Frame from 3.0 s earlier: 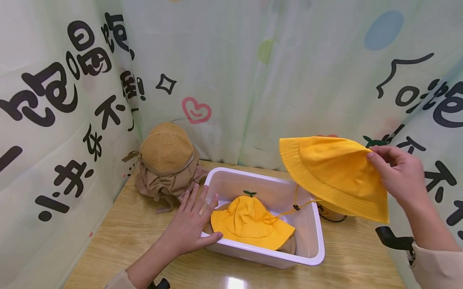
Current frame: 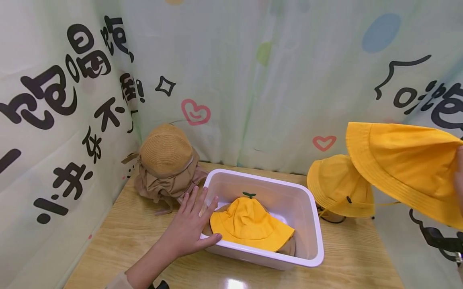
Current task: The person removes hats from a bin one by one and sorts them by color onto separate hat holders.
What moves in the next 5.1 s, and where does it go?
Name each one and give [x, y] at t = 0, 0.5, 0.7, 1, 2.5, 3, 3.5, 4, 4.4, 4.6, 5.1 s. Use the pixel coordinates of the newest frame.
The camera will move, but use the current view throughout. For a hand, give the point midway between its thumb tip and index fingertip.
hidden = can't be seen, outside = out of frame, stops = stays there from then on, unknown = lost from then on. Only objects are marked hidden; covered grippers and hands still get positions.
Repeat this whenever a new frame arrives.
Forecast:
yellow bucket hat with green sprout: hidden hidden hidden hidden [379, 155] [357, 165] [352, 171] [346, 178] stops

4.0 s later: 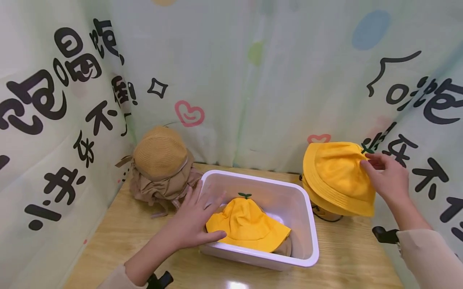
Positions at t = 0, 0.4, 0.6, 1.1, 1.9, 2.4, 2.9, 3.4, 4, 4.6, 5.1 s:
left hand: [236, 210] [305, 176] [326, 170] [335, 172] [336, 178] [345, 175] [341, 177] [343, 174] [339, 179] [336, 177] [321, 164]
right hand: [367, 158] [365, 163] [362, 166] [357, 168] [349, 174] [350, 173] [350, 181] [348, 175] [345, 183] [345, 186] [339, 179]

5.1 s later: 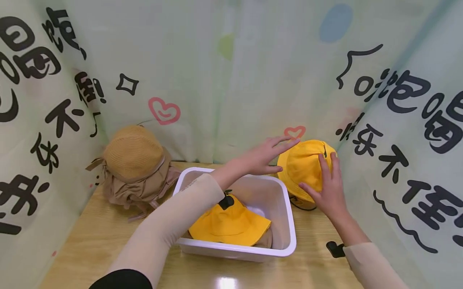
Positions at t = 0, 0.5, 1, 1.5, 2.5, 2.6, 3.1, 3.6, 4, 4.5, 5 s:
left hand: [296, 155] [246, 159] [207, 184] [200, 208] [202, 216] stops
right hand: [313, 169] [292, 161] [259, 165] [240, 176] [233, 194] [235, 196] [236, 203] [234, 197] [232, 198] [235, 195] [239, 192]

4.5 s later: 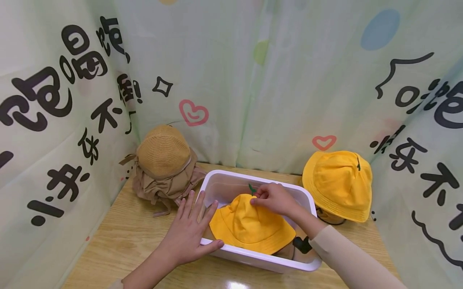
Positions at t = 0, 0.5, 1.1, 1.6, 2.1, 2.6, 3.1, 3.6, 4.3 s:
yellow bucket hat with green sprout: [251, 223] [253, 221] [253, 210] [257, 201] [261, 193] [275, 189] [289, 186] [299, 186] [319, 180]
right hand: [259, 201] [263, 198] [271, 190] [282, 180] [291, 172] [298, 164] [312, 158] [326, 159] [355, 153]

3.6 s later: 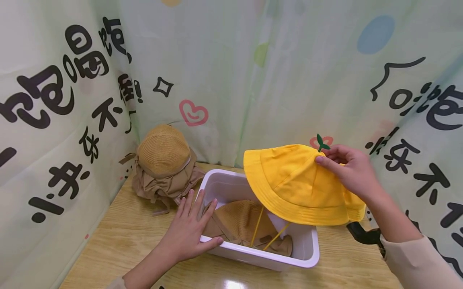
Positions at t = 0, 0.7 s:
yellow bucket hat with green sprout: [297, 183] [317, 178]
right hand: [323, 159] [351, 152]

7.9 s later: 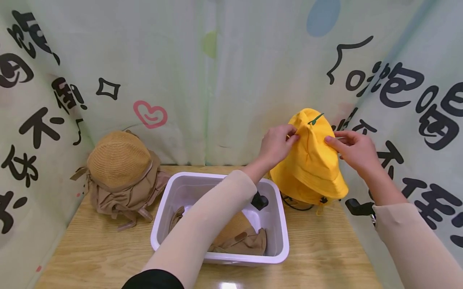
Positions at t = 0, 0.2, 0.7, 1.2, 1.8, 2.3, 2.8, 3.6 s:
yellow bucket hat with green sprout: [315, 153] [317, 152] [316, 157] [310, 169] [307, 168] stops
left hand: [303, 136] [303, 135] [301, 134] [313, 145] [319, 154] [311, 156] [314, 165] [302, 165]
right hand: [333, 137] [338, 136] [354, 143] [342, 150] [329, 149] unknown

